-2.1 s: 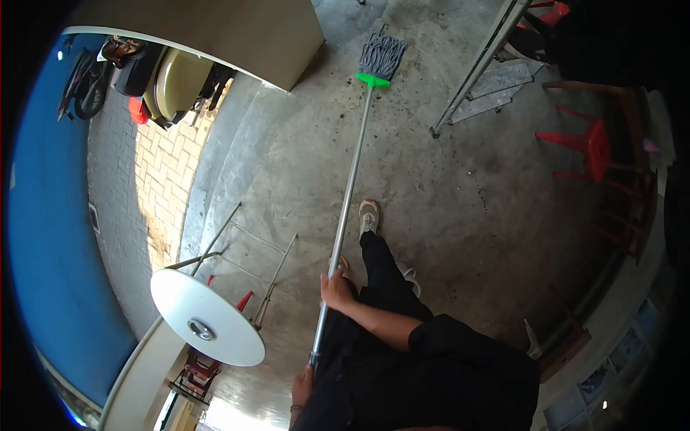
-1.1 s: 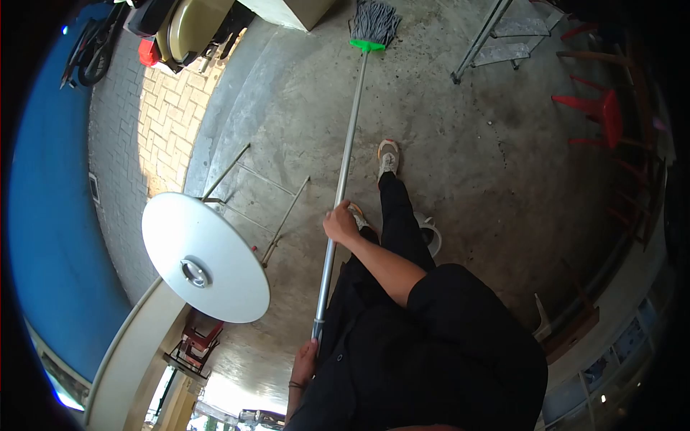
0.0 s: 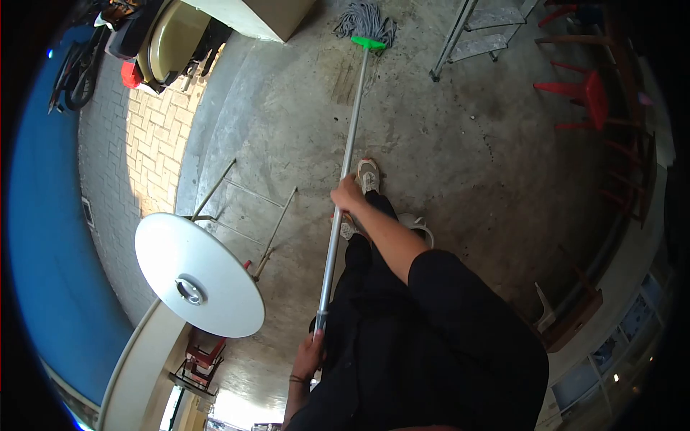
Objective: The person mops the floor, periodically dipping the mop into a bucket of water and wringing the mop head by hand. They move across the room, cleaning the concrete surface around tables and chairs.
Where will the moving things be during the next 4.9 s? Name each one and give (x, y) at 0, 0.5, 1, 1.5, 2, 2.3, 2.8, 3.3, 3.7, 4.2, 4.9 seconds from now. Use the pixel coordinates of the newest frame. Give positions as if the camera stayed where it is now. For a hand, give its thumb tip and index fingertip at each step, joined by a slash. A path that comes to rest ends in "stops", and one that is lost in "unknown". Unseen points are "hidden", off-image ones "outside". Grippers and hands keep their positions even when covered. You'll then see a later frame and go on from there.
string mop with green head and metal handle: (349, 151) (350, 164) (395, 69) (374, 143) (333, 268) (356, 235) (398, 162) (351, 231) (288, 305) (268, 312) (225, 306)
left hand: (320, 330)/(325, 346) (312, 387)/(316, 396) (346, 257)/(349, 275) (333, 316)/(332, 327) (299, 414)/(299, 415) (301, 411)/(302, 406) (350, 304)/(350, 312) (290, 382)/(289, 386) (255, 425)/(256, 422) outside/(236, 423) unknown
right hand: (339, 190)/(352, 181) (325, 258)/(336, 254) (379, 82)/(388, 89) (359, 185)/(360, 184) (314, 281)/(317, 285) (335, 252)/(344, 254) (396, 119)/(398, 128) (342, 223)/(341, 224) (281, 285)/(280, 286) (265, 293)/(264, 293) (239, 239)/(237, 242)

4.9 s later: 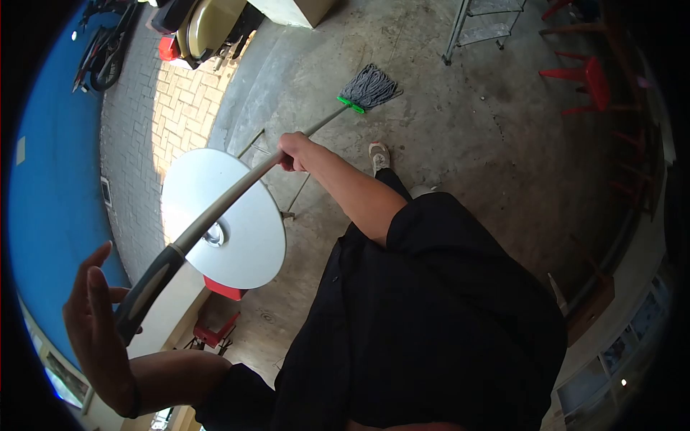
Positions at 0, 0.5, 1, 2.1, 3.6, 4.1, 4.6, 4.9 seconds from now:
string mop with green head and metal handle: (267, 165) (304, 83) (290, 171) (272, 211) (372, 261) (390, 271) (426, 261) (422, 269)
left hand: (88, 262)/(95, 244) (62, 109)/(98, 10) (167, 315)/(131, 298) outside/(237, 418) (294, 402)/(286, 382) (303, 407)/(298, 396) (427, 271)/(420, 268) (420, 278)/(414, 282)
right hand: (278, 150)/(276, 151) (297, 97)/(292, 100) (290, 137)/(290, 145) (276, 127)/(283, 136) (389, 186)/(389, 194) (409, 236)/(405, 243) (385, 315)/(383, 319) (391, 310)/(382, 309)

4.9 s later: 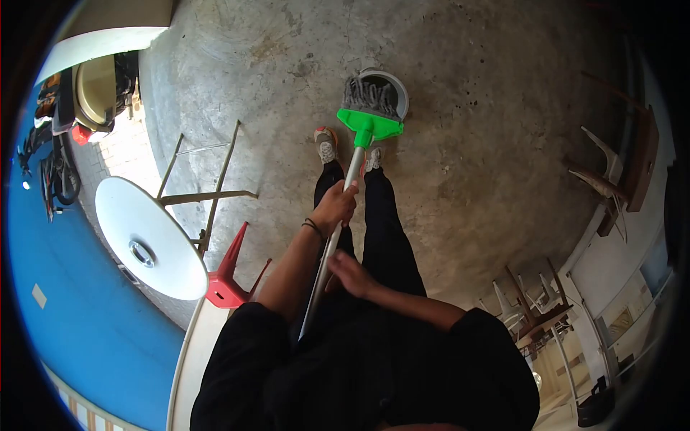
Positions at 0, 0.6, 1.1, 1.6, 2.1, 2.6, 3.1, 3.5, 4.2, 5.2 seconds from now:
string mop with green head and metal handle: (355, 167) (383, 165) (408, 171) (376, 143) (373, 127) (377, 127) (378, 147) (375, 139) (365, 120) (383, 140)
left hand: (357, 181)/(357, 193) (385, 177)/(383, 187) (405, 190)/(406, 202) (379, 151)/(380, 160) (374, 136)/(373, 144) (378, 135)/(377, 145) (369, 182)/(372, 189) (360, 187)/(366, 192) (359, 135)/(364, 143) (357, 109)/(368, 120)
right hand: (331, 256)/(326, 259) (397, 214)/(385, 221) (424, 195)/(413, 202) (412, 195)/(407, 201) (409, 197)/(405, 202) (413, 191)/(409, 196) (416, 128)/(383, 134) (409, 109)/(382, 97) (384, 93)/(373, 92) (392, 114)/(380, 104)

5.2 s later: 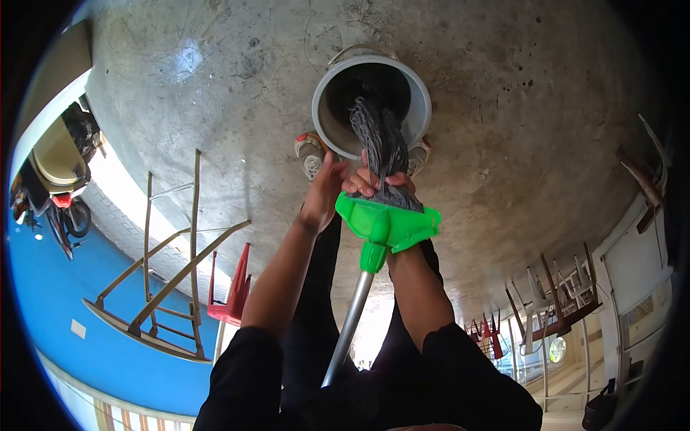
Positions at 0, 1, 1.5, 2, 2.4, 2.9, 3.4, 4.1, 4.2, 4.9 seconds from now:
string mop with green head and metal handle: (373, 253) (372, 261) (388, 276) (396, 281) (361, 285) (342, 275) (379, 340) outside outside (406, 411)
left hand: (327, 155)/(356, 163) (392, 118)/(385, 112) (360, 98)/(383, 108) (408, 110)/(402, 113) (396, 129)/(378, 124) (389, 132)/(374, 129) (403, 156)/(359, 117) outside outside (405, 427)/(411, 424)
right hand: (394, 179)/(368, 155) (384, 190)/(369, 182) (414, 202)/(391, 191) (402, 205)/(381, 204) (373, 202)/(365, 206) (371, 215)/(366, 208) (408, 269)/(397, 271) (502, 407)/(504, 403) (493, 397)/(497, 392) (404, 396)/(404, 395)

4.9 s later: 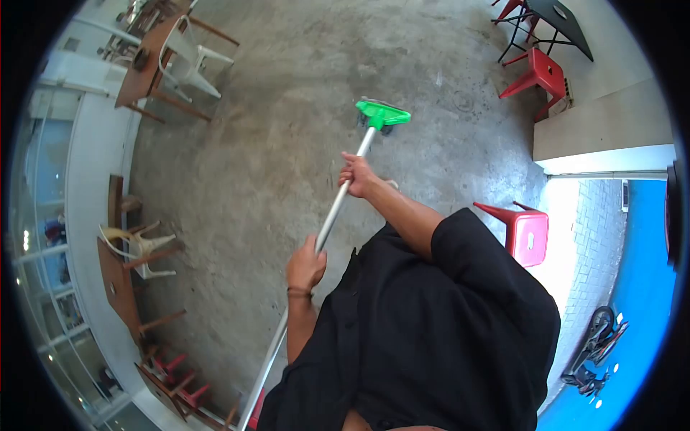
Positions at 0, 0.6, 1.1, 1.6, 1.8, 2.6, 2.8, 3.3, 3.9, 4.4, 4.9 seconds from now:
string mop with green head and metal handle: (334, 211) (323, 118) (227, 53) outside outside outside outside outside outside outside outside
left hand: (325, 250)/(316, 250) (206, 208)/(195, 213) (89, 102)/(83, 110) outside/(158, 0) outside outside outside outside outside outside outside
right hand: (348, 151)/(348, 164) (388, 72)/(390, 83) (371, 49)/(366, 57) (358, 16)/(355, 20) (367, 7)/(363, 8) outside outside/(248, 0) outside outside outside outside

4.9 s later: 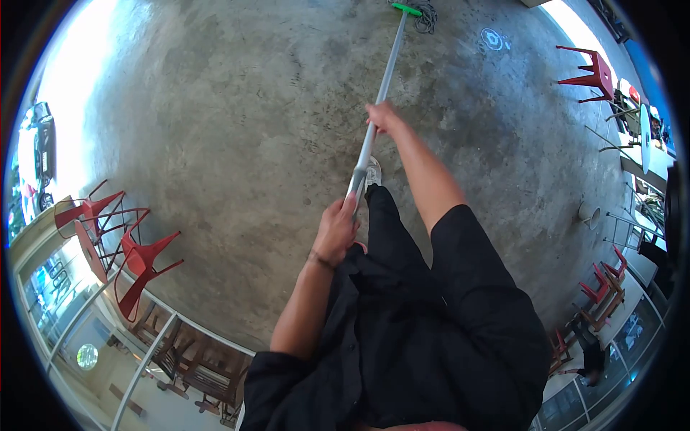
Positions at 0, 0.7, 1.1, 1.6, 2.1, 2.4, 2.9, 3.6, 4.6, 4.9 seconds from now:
string mop with green head and metal handle: (383, 95) (276, 273) (312, 144) (412, 56) (379, 153) (368, 153) (491, 31) (420, 98) (539, 34) (518, 48)
left hand: (352, 195)/(360, 209) (241, 400)/(246, 401) (266, 273)/(273, 283) (363, 142)/(342, 139) (246, 100)/(243, 107) (228, 88)/(224, 97) (278, 0)/(270, 8) outside outside outside
right hand: (366, 109)/(371, 118) (260, 311)/(265, 314) (293, 165)/(296, 174) (403, 95)/(395, 118) (329, 304)/(332, 310) (275, 305)/(267, 315) (469, 54)/(456, 63) (264, 228)/(255, 244) (520, 53)/(506, 62) (503, 80)/(492, 93)

